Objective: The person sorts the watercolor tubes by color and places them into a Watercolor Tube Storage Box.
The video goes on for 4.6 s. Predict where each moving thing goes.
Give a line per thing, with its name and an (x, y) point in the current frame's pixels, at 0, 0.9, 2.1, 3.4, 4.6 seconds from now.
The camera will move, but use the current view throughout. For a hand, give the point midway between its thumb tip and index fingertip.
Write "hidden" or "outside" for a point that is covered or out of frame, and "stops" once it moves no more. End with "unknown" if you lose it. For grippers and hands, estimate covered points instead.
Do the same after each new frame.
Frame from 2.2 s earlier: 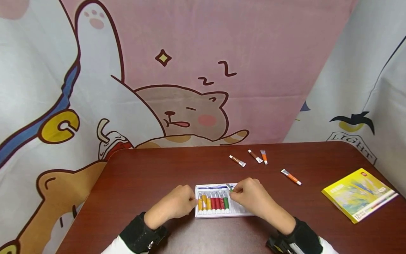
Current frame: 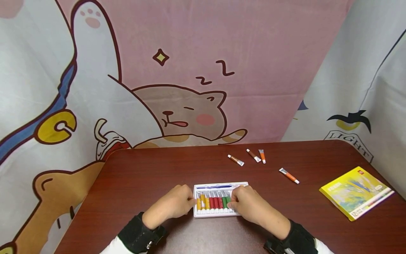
orange watercolor tube: (289, 176) (289, 176) (289, 175) (277, 170) (241, 188)
right hand: (230, 209) (231, 200) (292, 175) (278, 176) (240, 194)

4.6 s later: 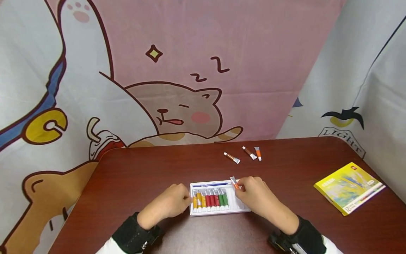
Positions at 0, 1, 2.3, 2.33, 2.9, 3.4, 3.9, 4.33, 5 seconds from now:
orange watercolor tube: (237, 186) (230, 198) stops
right hand: (236, 191) (228, 200) (230, 206) (230, 206) (230, 206) (236, 184) (253, 148) (261, 156) (260, 159)

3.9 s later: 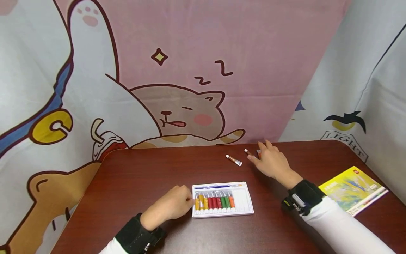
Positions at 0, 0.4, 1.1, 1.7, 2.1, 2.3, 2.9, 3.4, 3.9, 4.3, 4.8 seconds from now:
orange watercolor tube: (259, 154) (260, 154) (260, 157) (246, 175) (238, 190) (239, 197) (237, 201) stops
right hand: (255, 150) (263, 158) (262, 162) (245, 178) (237, 195) (236, 201) (233, 203) (238, 208) (239, 207) (239, 207) (238, 202)

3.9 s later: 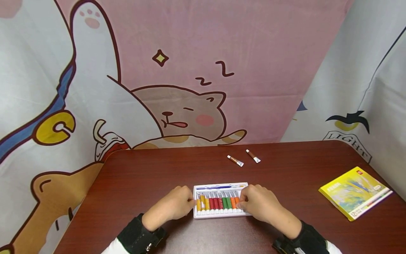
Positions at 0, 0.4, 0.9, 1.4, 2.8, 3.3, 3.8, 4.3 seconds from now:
dark brown watercolor tube: (253, 156) (253, 156) (253, 156) (253, 156) (269, 164) (269, 166) (266, 167) (256, 172)
right hand: (240, 208) (240, 208) (239, 202) (246, 162) (273, 165) (271, 169) (270, 171) (258, 176)

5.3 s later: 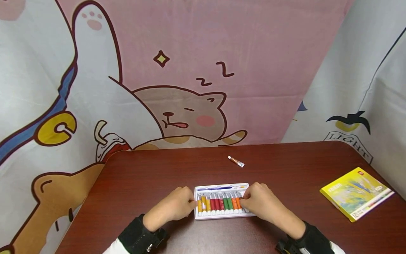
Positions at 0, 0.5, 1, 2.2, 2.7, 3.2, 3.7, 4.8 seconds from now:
light brown watercolor tube: (236, 162) (236, 162) (236, 162) (236, 162) (236, 162) (236, 162) (236, 162) (259, 163)
right hand: (245, 207) (245, 206) (247, 208) (246, 208) (247, 208) (243, 193) (233, 164) (261, 163)

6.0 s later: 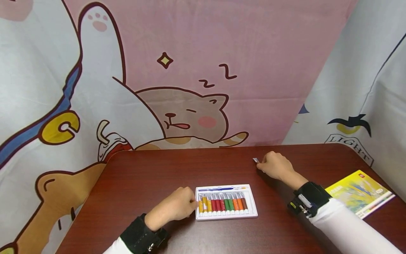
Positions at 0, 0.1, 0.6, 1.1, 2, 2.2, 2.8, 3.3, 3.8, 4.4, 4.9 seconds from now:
light brown watercolor tube: (259, 165) (258, 166) (256, 178) (251, 197) (248, 202) stops
right hand: (262, 169) (261, 170) (257, 184) (253, 204) (251, 207) (252, 208) (251, 208) (251, 207) (251, 208) (260, 191) (301, 170)

